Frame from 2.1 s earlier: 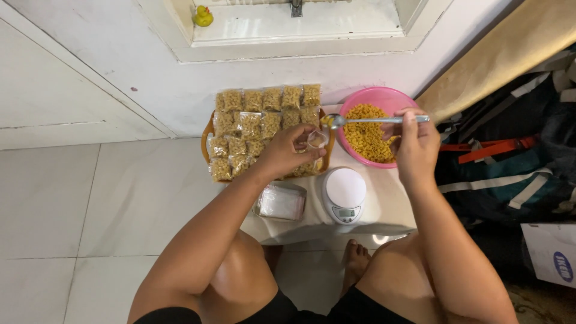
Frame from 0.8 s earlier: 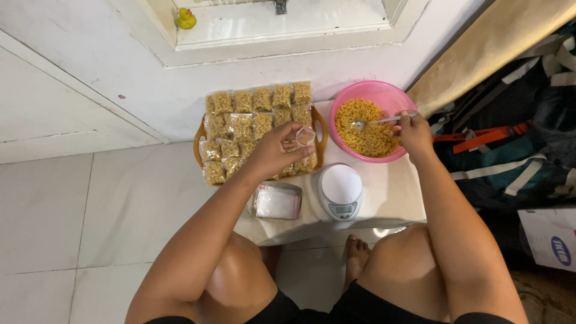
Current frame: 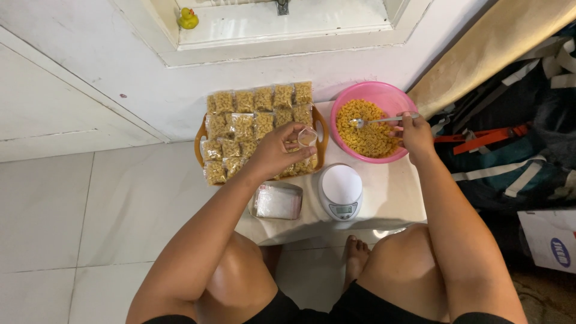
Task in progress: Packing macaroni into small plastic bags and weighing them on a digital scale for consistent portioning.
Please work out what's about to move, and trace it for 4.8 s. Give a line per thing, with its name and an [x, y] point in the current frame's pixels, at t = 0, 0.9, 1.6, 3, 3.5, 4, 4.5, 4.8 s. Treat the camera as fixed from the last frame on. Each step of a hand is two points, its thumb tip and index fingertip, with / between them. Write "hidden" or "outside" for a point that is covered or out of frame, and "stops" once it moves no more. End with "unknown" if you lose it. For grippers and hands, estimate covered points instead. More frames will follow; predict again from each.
long metal spoon: [384, 120] [357, 124] [380, 122] [377, 109] [375, 111] [382, 121] [388, 121] [387, 120]
right hand: [406, 114]/[396, 116] [385, 124]/[373, 124] [396, 114]/[387, 117] [411, 101]/[397, 105] [405, 107]/[393, 109] [398, 114]/[390, 117] [408, 114]/[397, 116] [410, 114]/[399, 116]

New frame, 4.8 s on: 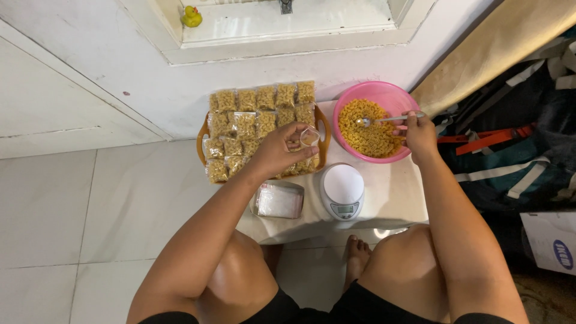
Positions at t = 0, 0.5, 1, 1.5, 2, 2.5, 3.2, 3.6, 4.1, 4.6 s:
long metal spoon: [390, 120] [393, 112] [372, 115] [381, 111] [383, 119] [388, 119] [372, 116] [380, 107] [383, 119] [384, 120]
right hand: [413, 113]/[402, 115] [419, 108]/[407, 110] [404, 107]/[390, 109] [405, 104]/[393, 107] [401, 113]/[391, 116] [412, 114]/[401, 115] [404, 108]/[391, 110] [411, 103]/[397, 104] [401, 113]/[393, 114] [405, 115]/[394, 117]

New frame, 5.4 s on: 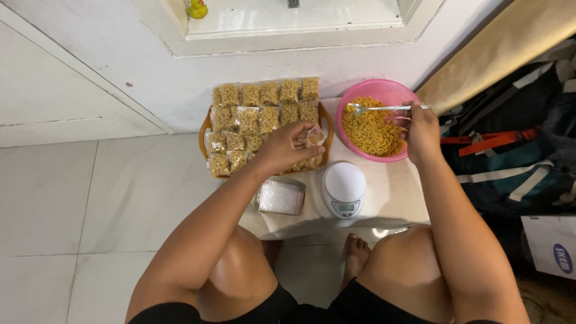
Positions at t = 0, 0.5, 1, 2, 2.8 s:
long metal spoon: [387, 108] [366, 121] [391, 108] [384, 121] [387, 109]
right hand: [417, 104]/[405, 106] [398, 115]/[384, 119] [421, 103]/[407, 107] [406, 115]/[395, 117] [414, 105]/[403, 106]

